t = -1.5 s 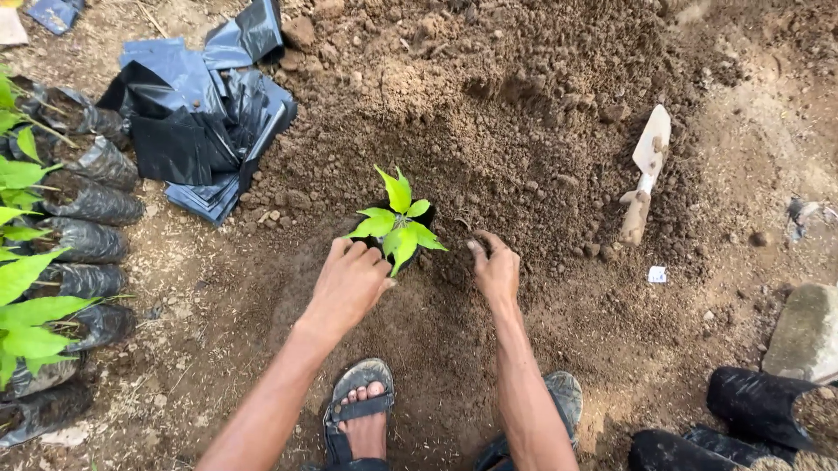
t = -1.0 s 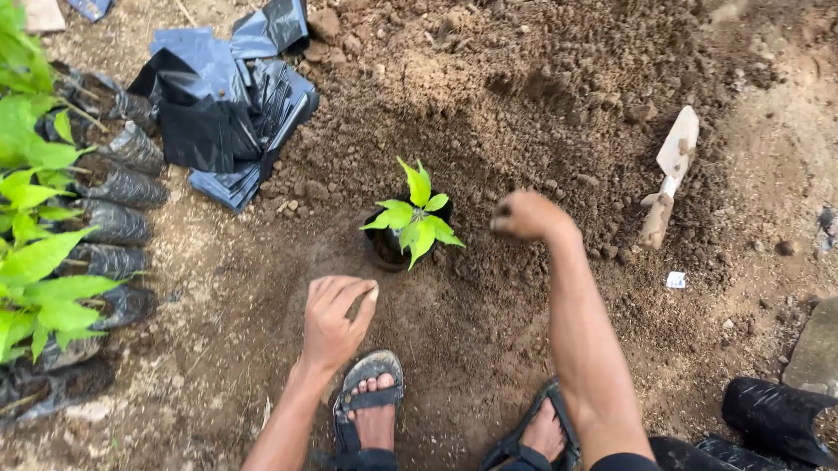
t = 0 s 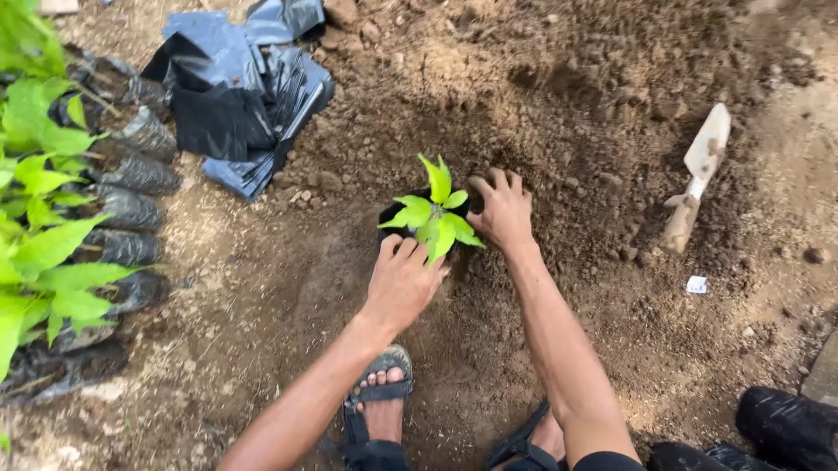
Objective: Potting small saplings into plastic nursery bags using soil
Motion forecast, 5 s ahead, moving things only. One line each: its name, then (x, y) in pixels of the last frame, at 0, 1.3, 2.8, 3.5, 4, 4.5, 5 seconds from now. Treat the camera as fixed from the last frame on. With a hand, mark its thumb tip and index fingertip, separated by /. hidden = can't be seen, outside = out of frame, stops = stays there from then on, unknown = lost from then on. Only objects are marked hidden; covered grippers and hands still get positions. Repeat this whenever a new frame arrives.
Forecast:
open black plastic nursery bag: (422, 228) (413, 229) (414, 233) (414, 231) (419, 237) (440, 239) (412, 227)
left hand: (441, 267)/(435, 258) (446, 262)/(440, 265) (393, 194)/(405, 186) (396, 205)/(390, 193) (403, 212)/(405, 197) (426, 242)/(403, 235) (430, 270)/(420, 259)
right hand: (467, 211)/(478, 181) (507, 216)/(475, 202) (451, 148)/(431, 156) (472, 205)/(468, 189) (482, 248)/(474, 237) (490, 184)/(463, 181) (516, 152)/(496, 140)

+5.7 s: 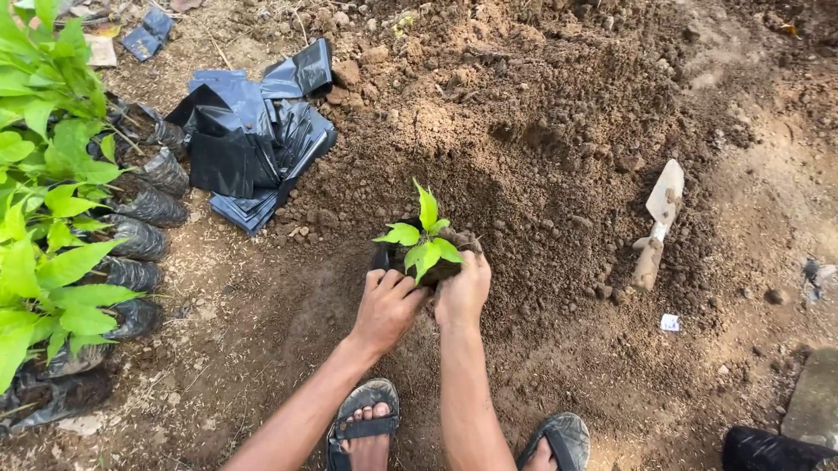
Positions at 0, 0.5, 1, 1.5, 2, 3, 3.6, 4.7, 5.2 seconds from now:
small green sapling: (424, 237) (424, 237) (435, 253) (417, 304) (419, 308) (431, 312) (427, 311) (435, 263) (435, 263)
open black plastic nursery bag: (411, 258) (437, 266) stops
left hand: (427, 290)/(424, 296) (416, 295)/(397, 287) (432, 258)/(428, 257) (435, 291)/(437, 282) (434, 299)/(440, 284) (432, 304)/(444, 284) (426, 310)/(438, 284) (387, 259)/(384, 239) (403, 235)/(408, 234)
right hand: (465, 251)/(463, 240) (493, 306)/(489, 301) (541, 227)/(510, 219) (511, 217)/(474, 213) (464, 230)/(463, 228) (454, 203)/(431, 210) (456, 226)/(466, 207) (455, 231)/(458, 216) (481, 264)/(483, 260)

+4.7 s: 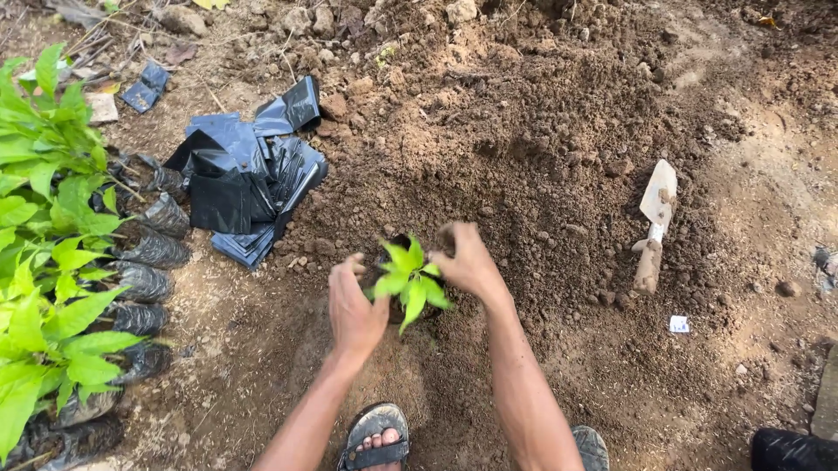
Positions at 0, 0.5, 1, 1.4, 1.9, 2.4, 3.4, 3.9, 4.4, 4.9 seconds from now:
small green sapling: (411, 277) (411, 277) (411, 277) (411, 277) (411, 277) (424, 257) (390, 267) (369, 281) (382, 301) (387, 286)
open black plastic nursery bag: (403, 280) (420, 283) (428, 270) (412, 277) (411, 283) (421, 281) (411, 281) stops
left hand: (376, 278)/(372, 258) (391, 253)/(396, 252) (412, 260)/(411, 230) (412, 257)/(407, 236) (395, 256)/(392, 246) (383, 275)/(377, 272) (404, 308)/(390, 302) (378, 284)/(378, 281) (394, 296)/(390, 293) (384, 297)/(359, 264)
right hand: (440, 245)/(443, 231) (470, 275)/(472, 272) (471, 205)/(449, 206) (468, 192)/(453, 190) (437, 238)/(425, 226) (449, 277)/(456, 298) (456, 210)/(427, 209) (454, 181)/(429, 173) (434, 211)/(414, 219) (468, 191)/(489, 163)

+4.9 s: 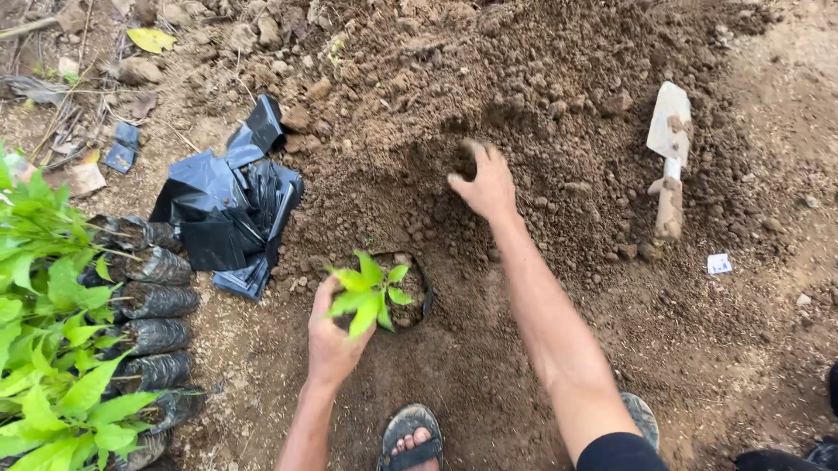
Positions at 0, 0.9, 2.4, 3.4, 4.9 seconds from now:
small green sapling: (372, 290) (370, 313) (402, 299) (402, 237) (404, 282)
open black plastic nursery bag: (394, 290) (394, 290) (393, 298) (398, 291) (394, 310)
left hand: (376, 301)/(345, 274) (382, 302)/(382, 310) (397, 262)/(392, 250) (409, 271)/(405, 257) (367, 297)/(368, 309)
right hand: (452, 171)/(466, 136) (397, 216)/(389, 223) (426, 217)/(431, 210) (436, 258)/(449, 234) (441, 295)/(439, 302)

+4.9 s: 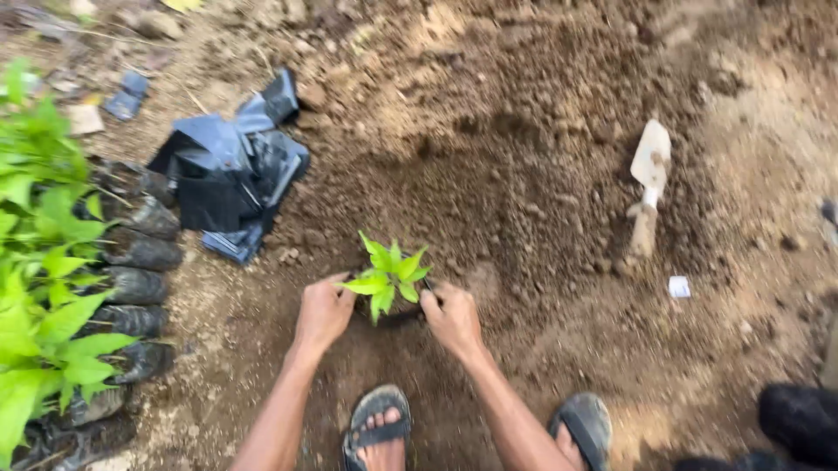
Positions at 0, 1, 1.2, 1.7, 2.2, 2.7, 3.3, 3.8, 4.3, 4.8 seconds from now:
small green sapling: (390, 275) (392, 287) (384, 296) (403, 328) (397, 253) (399, 276) (398, 316) (406, 288) (385, 281) (406, 304)
left hand: (354, 283)/(351, 295) (394, 309)/(383, 285) (395, 314)/(385, 303) (408, 323)/(406, 306) (394, 276)/(387, 243) (336, 282)/(363, 258) (376, 286)/(365, 256) (370, 287)/(344, 281) (350, 295)/(349, 300) (405, 314)/(404, 316)
right hand: (427, 290)/(423, 298) (424, 222)/(415, 218) (416, 210)/(403, 211) (430, 215)/(408, 209) (426, 301)/(420, 277) (429, 279)/(416, 273) (410, 315)/(409, 307) (436, 295)/(443, 285) (416, 288)/(416, 301) (416, 314)/(410, 294)

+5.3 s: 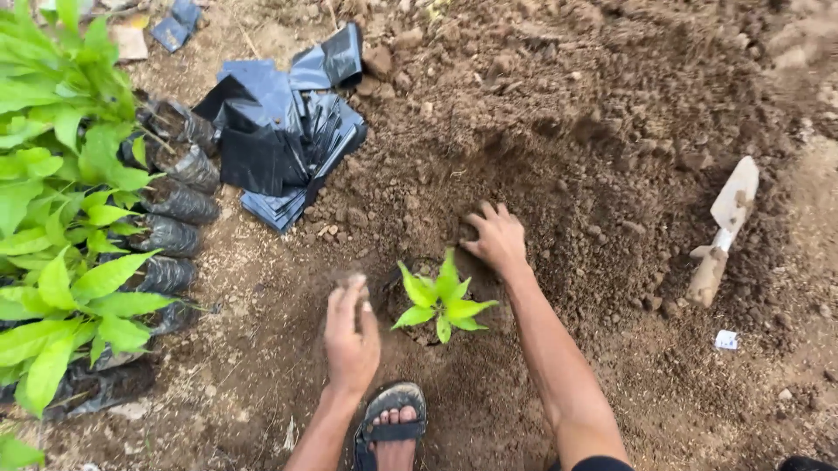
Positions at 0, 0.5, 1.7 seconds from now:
small green sapling: (441, 302) (455, 329) (434, 314)
left hand: (370, 307)/(368, 287) (443, 330)/(447, 308) (373, 283)/(380, 261)
right hand: (461, 247)/(469, 221) (485, 240)/(479, 226) (467, 354)/(471, 304)

